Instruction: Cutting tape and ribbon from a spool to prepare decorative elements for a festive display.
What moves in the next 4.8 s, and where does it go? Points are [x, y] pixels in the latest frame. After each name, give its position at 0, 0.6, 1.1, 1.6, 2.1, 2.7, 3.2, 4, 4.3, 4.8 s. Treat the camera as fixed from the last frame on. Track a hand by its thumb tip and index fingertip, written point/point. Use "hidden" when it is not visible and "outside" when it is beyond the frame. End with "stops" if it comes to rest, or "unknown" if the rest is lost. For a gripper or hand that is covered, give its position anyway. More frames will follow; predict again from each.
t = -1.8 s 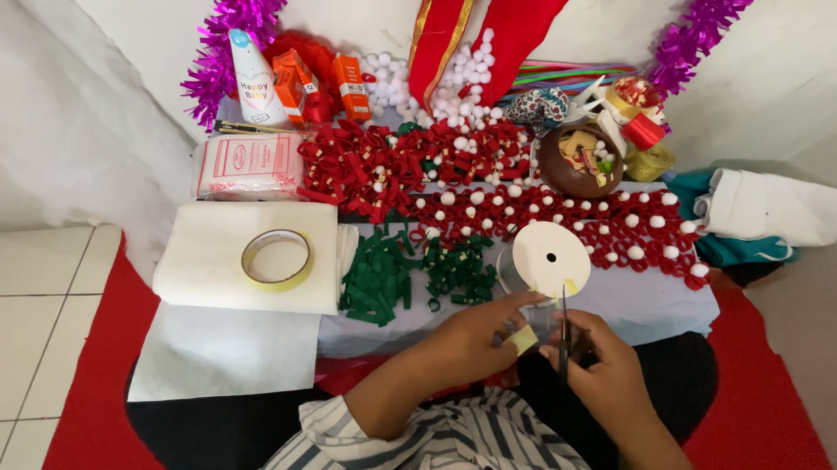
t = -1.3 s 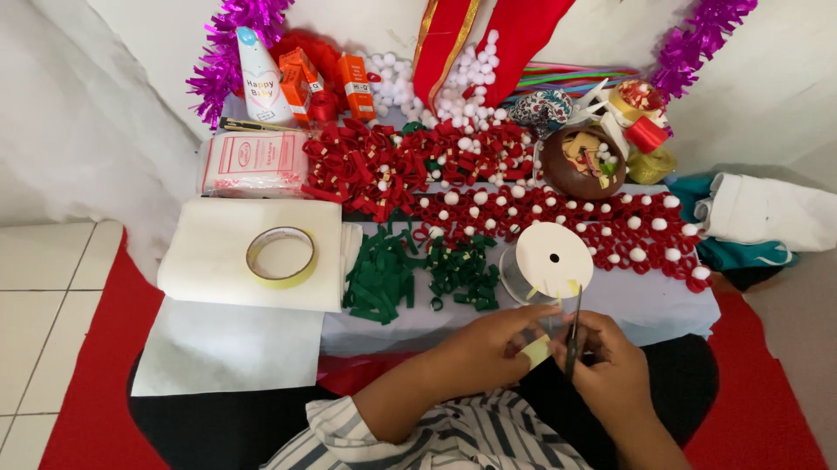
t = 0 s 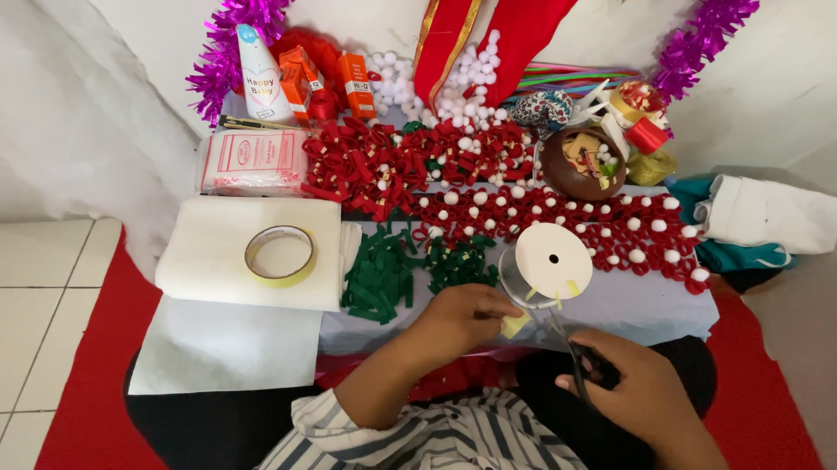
black-handled scissors: [574, 355] [562, 353] [558, 354] [556, 351] [570, 348] [558, 343] [555, 342] [558, 340] stops
right hand: [565, 385]/[575, 344] [556, 384]/[558, 344] [549, 380]/[552, 343] [549, 378]/[549, 341] [556, 368]/[563, 299] [544, 357]/[552, 292] [540, 358]/[544, 292] [541, 349]/[550, 289] stops

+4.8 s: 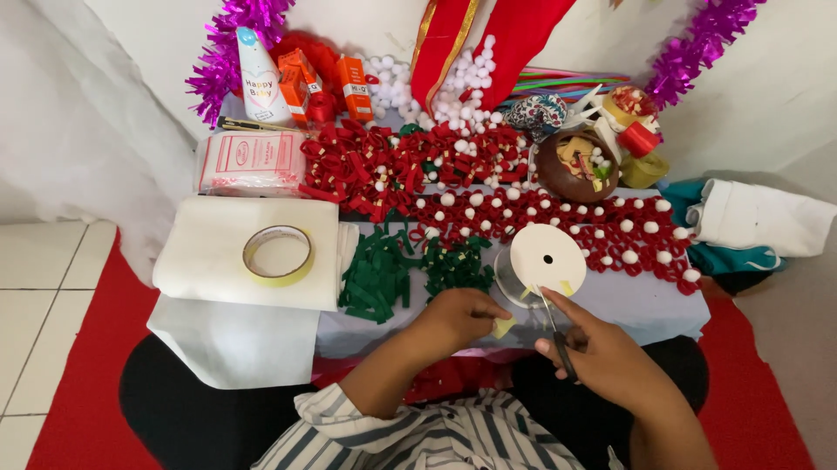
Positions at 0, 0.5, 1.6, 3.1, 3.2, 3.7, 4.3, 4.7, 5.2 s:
black-handled scissors: [557, 338] [556, 339] [556, 336] [522, 362] [522, 362] [523, 361] [525, 361] [558, 344] [555, 340]
piece of yellow tape: [502, 326] [502, 324] [502, 322] [501, 309] [498, 304] [497, 302] [500, 299] [478, 276] [478, 279]
left hand: [487, 328]/[505, 319] [487, 326]/[505, 318] [487, 324]/[503, 316] [497, 315]/[498, 313] [496, 310]/[497, 309] [493, 328]/[494, 325] [498, 323]/[498, 321] [469, 274]/[478, 265] [468, 278]/[477, 269]
right hand: [539, 344]/[541, 292] [541, 357]/[547, 287] [549, 345]/[541, 293] [518, 404]/[523, 361] [517, 405]/[525, 365] [516, 399]/[523, 354] [519, 396]/[524, 357] [550, 363]/[549, 335] [554, 357]/[546, 329]

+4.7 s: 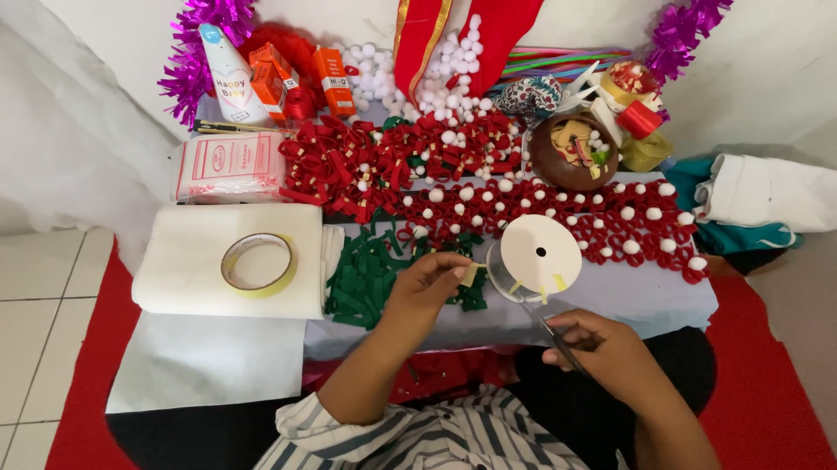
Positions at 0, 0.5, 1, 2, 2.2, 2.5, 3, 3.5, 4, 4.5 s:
black-handled scissors: [556, 339] [553, 336] [553, 334] [547, 322] [545, 322] [544, 323] [543, 324] [545, 323] [620, 282] [602, 272]
piece of yellow tape: [468, 274] [469, 276] [468, 278] [474, 257] [480, 255] [492, 254] [492, 254] [494, 255] [491, 263] [489, 306]
left hand: [458, 273]/[468, 262] [458, 276]/[468, 266] [458, 276]/[467, 266] [490, 280]/[486, 245] [496, 283]/[489, 242] [509, 284]/[502, 243] [508, 283]/[501, 240] [510, 283]/[504, 241] [486, 257]/[486, 243] [495, 271]/[490, 269]
right hand: [547, 360]/[547, 330] [552, 354]/[544, 324] [556, 352]/[544, 322] [540, 349]/[543, 319] [539, 349]/[543, 320] [538, 348]/[541, 321] [533, 348]/[538, 321] [537, 343]/[540, 320] [605, 286]/[628, 272] [583, 277]/[606, 262]

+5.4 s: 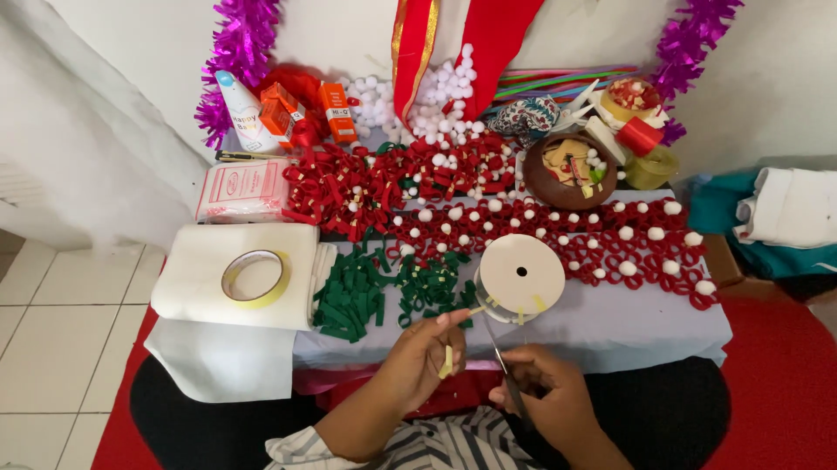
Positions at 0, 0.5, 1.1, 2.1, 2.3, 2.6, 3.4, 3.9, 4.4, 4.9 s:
black-handled scissors: [506, 373] [505, 371] [503, 370] [513, 345] [513, 345] [511, 345] [481, 379] [476, 387] [527, 356] [527, 343]
piece of yellow tape: [446, 362] [447, 361] [446, 361] [465, 275] [469, 273] [471, 276] [470, 274] [455, 312] [459, 327] [462, 327]
left hand: [441, 316]/[470, 316] [446, 319]/[471, 317] [446, 318]/[472, 317] [483, 296]/[459, 243] [486, 294]/[462, 241] [484, 297]/[466, 242] [467, 283]/[456, 236] [461, 283]/[472, 285] [460, 291]/[485, 297] [464, 291]/[487, 296]
right hand: [493, 401]/[501, 364] [491, 394]/[498, 358] [488, 393]/[496, 357] [506, 368]/[519, 335] [511, 368]/[519, 335] [517, 370]/[520, 335] [480, 412]/[482, 373] [477, 411]/[467, 374] [511, 375]/[528, 332] [515, 351]/[522, 332]

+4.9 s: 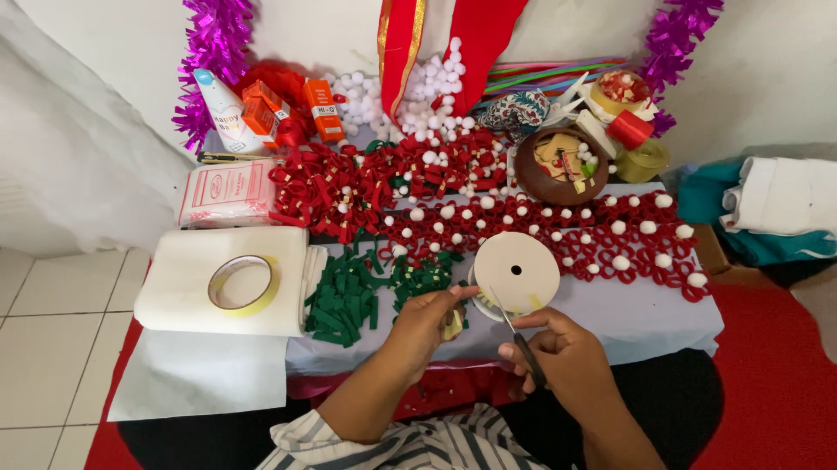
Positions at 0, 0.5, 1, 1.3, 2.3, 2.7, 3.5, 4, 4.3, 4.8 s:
black-handled scissors: [518, 339] [515, 339] [513, 338] [514, 341] [488, 373] [491, 375] [492, 370] [505, 371] [513, 375] [560, 369]
piece of yellow tape: [452, 325] [453, 326] [453, 326] [452, 317] [458, 345] [461, 347] [458, 344] [459, 337] [458, 330] [456, 318]
left hand: [453, 289]/[477, 294] [454, 290]/[477, 294] [450, 291]/[476, 294] [443, 299]/[451, 278] [454, 342]/[449, 298] [458, 345]/[452, 300] [454, 342]/[451, 300] [457, 342]/[461, 342] [464, 340]/[468, 336] [447, 287]/[470, 287]
right hand: [505, 348]/[513, 328] [502, 348]/[511, 330] [501, 347]/[509, 329] [501, 364]/[514, 326] [483, 401]/[490, 368] [487, 401]/[492, 370] [487, 398]/[492, 364] [514, 394]/[505, 365] [522, 398]/[514, 364] [544, 391]/[558, 356]

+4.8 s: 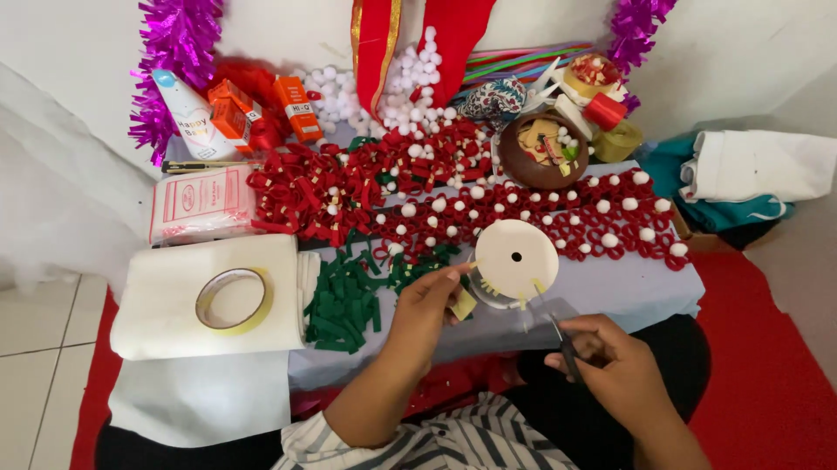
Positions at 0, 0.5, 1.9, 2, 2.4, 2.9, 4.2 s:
black-handled scissors: [565, 342] [524, 325] [507, 325] [506, 325] [505, 324] [504, 326] [528, 322]
piece of yellow tape: [462, 304] [457, 311] [455, 308] [454, 303] [457, 288] [460, 268] [455, 296]
left hand: [450, 273]/[472, 271] [445, 277]/[470, 276] [445, 276]/[462, 274] [451, 280]/[455, 261] [459, 291]/[465, 251] [482, 273]/[459, 219] [457, 261]/[480, 266]
right hand: [553, 365]/[562, 329] [512, 331]/[517, 310] [495, 337]/[503, 313] [494, 338]/[503, 316] [493, 342]/[502, 319] [492, 341]/[503, 321] [516, 332]/[525, 312]

